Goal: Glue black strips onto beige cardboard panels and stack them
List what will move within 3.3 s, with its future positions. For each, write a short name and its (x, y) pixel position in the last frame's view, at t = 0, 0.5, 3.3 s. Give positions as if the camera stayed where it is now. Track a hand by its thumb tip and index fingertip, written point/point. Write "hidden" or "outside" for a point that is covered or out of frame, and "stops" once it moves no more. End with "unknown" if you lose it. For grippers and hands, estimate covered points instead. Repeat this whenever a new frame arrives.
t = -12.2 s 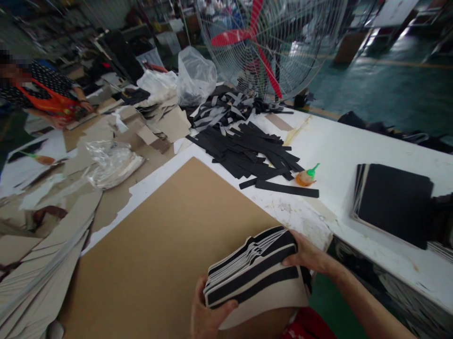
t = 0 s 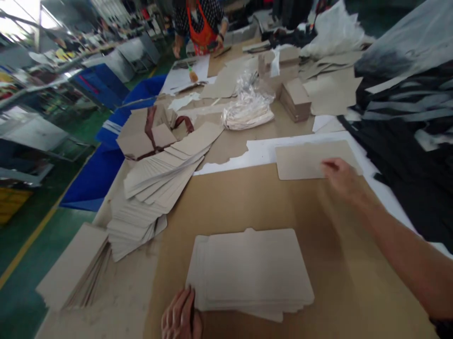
beige cardboard panel: (256, 266) (252, 269) (319, 188)
right hand: (324, 169)/(323, 166) (287, 246)/(289, 233) (345, 165)/(351, 162)

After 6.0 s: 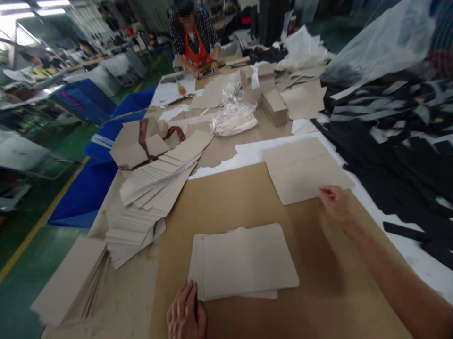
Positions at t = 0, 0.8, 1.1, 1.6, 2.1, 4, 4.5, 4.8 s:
beige cardboard panel: (249, 260) (242, 279) (303, 234) (322, 210) (322, 206) stops
beige cardboard panel: hidden hidden (242, 266) (242, 266) (242, 266) (342, 249) (347, 251) (347, 251)
right hand: (319, 196)/(318, 192) (280, 248)/(285, 252) (334, 204)/(337, 206) (345, 180)/(345, 180) (311, 213)/(309, 209) (368, 219)/(370, 216) (269, 251)/(274, 233) (271, 255)/(274, 244)

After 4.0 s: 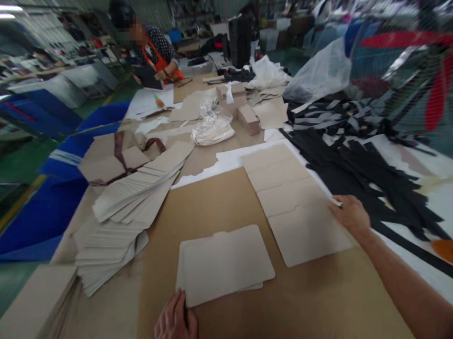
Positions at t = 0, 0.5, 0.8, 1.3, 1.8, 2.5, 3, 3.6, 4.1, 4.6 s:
beige cardboard panel: (228, 264) (231, 262) (228, 265) (266, 283) (330, 274) (339, 277) stops
beige cardboard panel: hidden hidden hidden (217, 252) (217, 252) (234, 254) (229, 267) (364, 338) (364, 335) outside
right hand: (326, 205)/(328, 203) (253, 246)/(256, 229) (255, 249)/(256, 238) (304, 263)/(302, 262) (361, 247)/(355, 244) (249, 246)/(254, 229) (254, 248)/(256, 249) (402, 299)/(398, 298) (385, 283)/(377, 278) unknown

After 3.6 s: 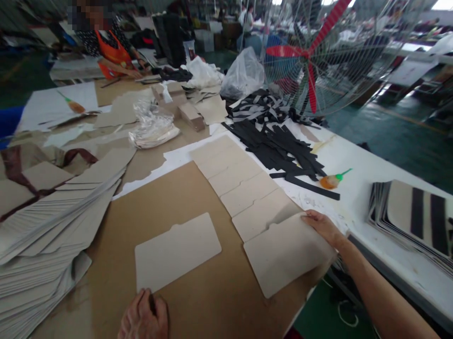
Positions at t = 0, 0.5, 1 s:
right hand: (303, 218)/(303, 220) (298, 215)/(296, 214) unknown

